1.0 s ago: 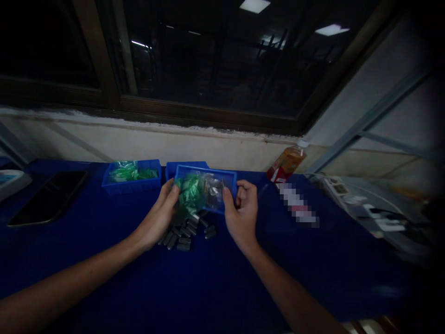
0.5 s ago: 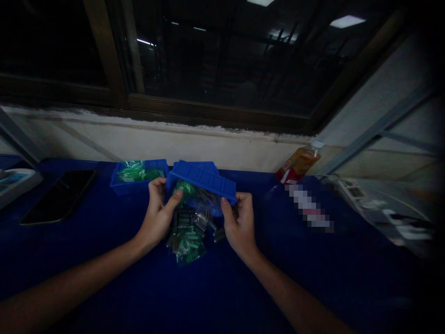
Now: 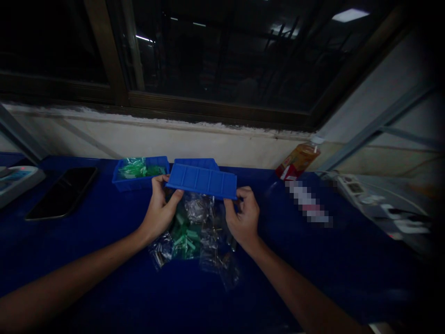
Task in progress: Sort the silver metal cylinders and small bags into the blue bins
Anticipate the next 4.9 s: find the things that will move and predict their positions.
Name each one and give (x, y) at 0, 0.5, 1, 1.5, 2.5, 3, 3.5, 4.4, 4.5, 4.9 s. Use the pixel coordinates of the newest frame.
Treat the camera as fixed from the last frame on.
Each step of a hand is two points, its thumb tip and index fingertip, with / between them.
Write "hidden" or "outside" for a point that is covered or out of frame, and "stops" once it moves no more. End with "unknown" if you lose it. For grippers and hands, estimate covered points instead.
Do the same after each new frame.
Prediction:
blue plastic bin: (202, 182) (226, 176) (242, 178) (254, 180) stops
blue plastic bin: (140, 173) (140, 173) (140, 173) (141, 164) (187, 199) (189, 202) (143, 163) (141, 167) stops
bunch of green bags: (139, 169) (139, 169) (139, 169) (140, 161) (185, 216) (174, 221) stops
left hand: (181, 188)/(172, 182) (190, 223)/(192, 192) (157, 192)/(158, 158) (141, 173)/(140, 149) (160, 191)/(165, 174) (177, 213)/(170, 180) (129, 159)/(123, 152) unknown
right hand: (228, 199)/(231, 199) (253, 182)/(256, 181) unknown

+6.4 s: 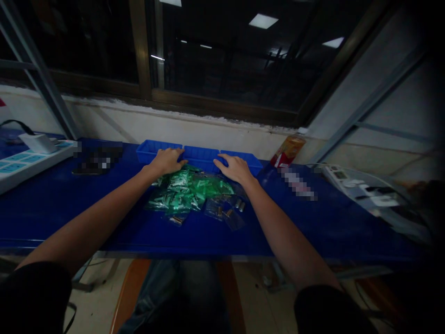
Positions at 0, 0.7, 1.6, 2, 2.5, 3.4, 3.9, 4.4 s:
blue plastic bin: (159, 152) (151, 167) stops
small green bag: hidden hidden (196, 151) (205, 148) (196, 152) hidden hidden hidden
small green bag: hidden hidden hidden hidden hidden (175, 176) (182, 154) (191, 155)
left hand: (186, 160)/(184, 149) (195, 165)/(194, 160) (189, 142)/(192, 151) (196, 156)/(200, 155) (193, 146)/(194, 152) (169, 166)/(180, 168) (172, 153)/(175, 153) (183, 140)/(187, 151)
right hand: (214, 160)/(218, 155) (212, 157)/(215, 154) (204, 157)/(200, 154) (207, 146)/(197, 151) (206, 164)/(193, 148) (190, 170)/(188, 169) (190, 166)/(190, 165) (198, 160)/(194, 155)

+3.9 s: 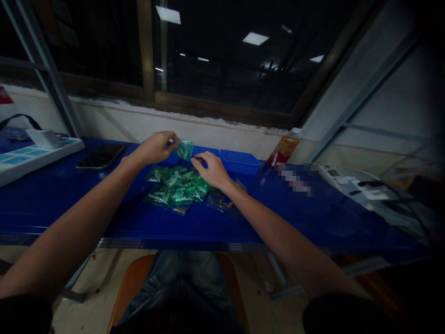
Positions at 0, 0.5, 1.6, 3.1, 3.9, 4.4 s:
small green bag: (184, 149) (193, 150) (183, 135) (202, 154) (201, 150) (194, 148)
left hand: (175, 148)/(178, 148) (187, 134)/(189, 146) (177, 140)/(179, 134) (194, 153)/(199, 152) (194, 154)/(197, 150) (189, 141)/(192, 152)
right hand: (192, 160)/(192, 161) (201, 154)/(196, 150) (200, 155)/(193, 151) (207, 142)/(198, 156) (206, 142)/(198, 151) (199, 156)/(190, 151)

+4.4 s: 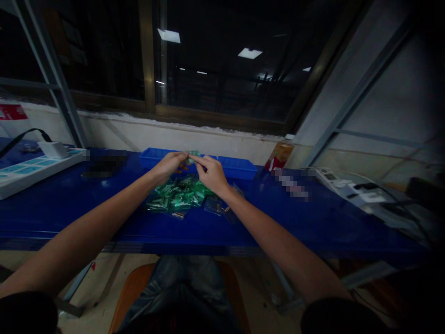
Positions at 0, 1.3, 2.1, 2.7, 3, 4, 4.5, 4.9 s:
small green bag: (192, 156) (198, 157) (162, 153) hidden hidden hidden hidden hidden
small green bag: hidden hidden hidden (186, 182) (186, 161) (192, 157) (200, 157) (194, 158)
left hand: (187, 150)/(191, 160) (192, 164)/(196, 156) (165, 153)/(164, 143) (190, 180)/(194, 177) (189, 156)/(191, 154) (190, 148)/(193, 161) (192, 161)/(195, 159) (187, 150)/(190, 164)
right hand: (197, 163)/(189, 158) (204, 154)/(201, 165) (206, 165)/(196, 160) (197, 172)/(191, 170) (190, 167)/(190, 168) (200, 162)/(192, 162) (205, 152)/(199, 161) (203, 162)/(196, 161)

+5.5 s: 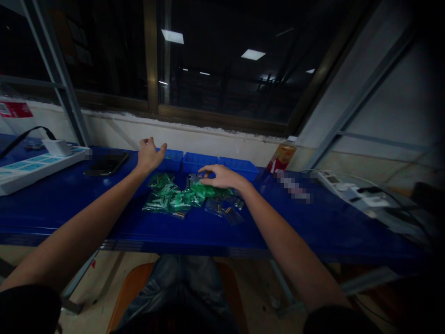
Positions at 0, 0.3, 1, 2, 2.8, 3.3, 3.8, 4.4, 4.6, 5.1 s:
small green bag: (200, 187) (202, 186) (193, 161) (191, 153) (193, 157) (202, 160) (191, 155) hidden hidden hidden
small green bag: hidden hidden hidden hidden hidden hidden hidden (202, 189) (203, 180) (193, 161)
left hand: (167, 145)/(159, 142) (188, 158)/(182, 148) (193, 153)/(195, 166) (191, 154)/(192, 156) (191, 155)/(191, 162) (195, 165)/(201, 160) (185, 153)/(183, 158) (173, 153)/(169, 156) (189, 160)/(185, 165) (191, 150)/(194, 166)
right hand: (201, 181)/(197, 174) (203, 178)/(195, 169) (200, 164)/(193, 165) (203, 165)/(196, 159) (201, 165)/(193, 162) (206, 156)/(205, 165) (200, 164)/(195, 155) (203, 185)/(192, 178) (207, 170)/(201, 169) (204, 163)/(200, 163)

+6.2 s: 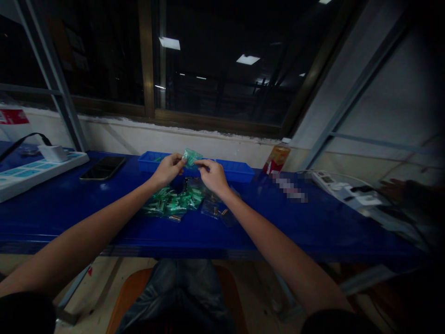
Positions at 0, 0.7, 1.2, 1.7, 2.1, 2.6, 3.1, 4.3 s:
small green bag: (191, 158) (182, 158) hidden hidden hidden hidden hidden hidden
small clear bag of cylinders: hidden (194, 184) (194, 184) (196, 184) (196, 168) (198, 169) (197, 166) (194, 167)
left hand: (188, 161)/(187, 164) (181, 153)/(179, 163) (179, 163)/(171, 153) (186, 166)/(186, 164) (196, 160)/(199, 176) (192, 172)/(198, 167) (196, 163)/(197, 171) (191, 161)/(191, 165)
right hand: (201, 166)/(192, 164) (195, 169)/(188, 163) (197, 183)/(194, 180) (201, 178)/(201, 180) (199, 164)/(195, 163) (201, 158)/(193, 173) (202, 166)/(196, 164) (203, 167)/(196, 163)

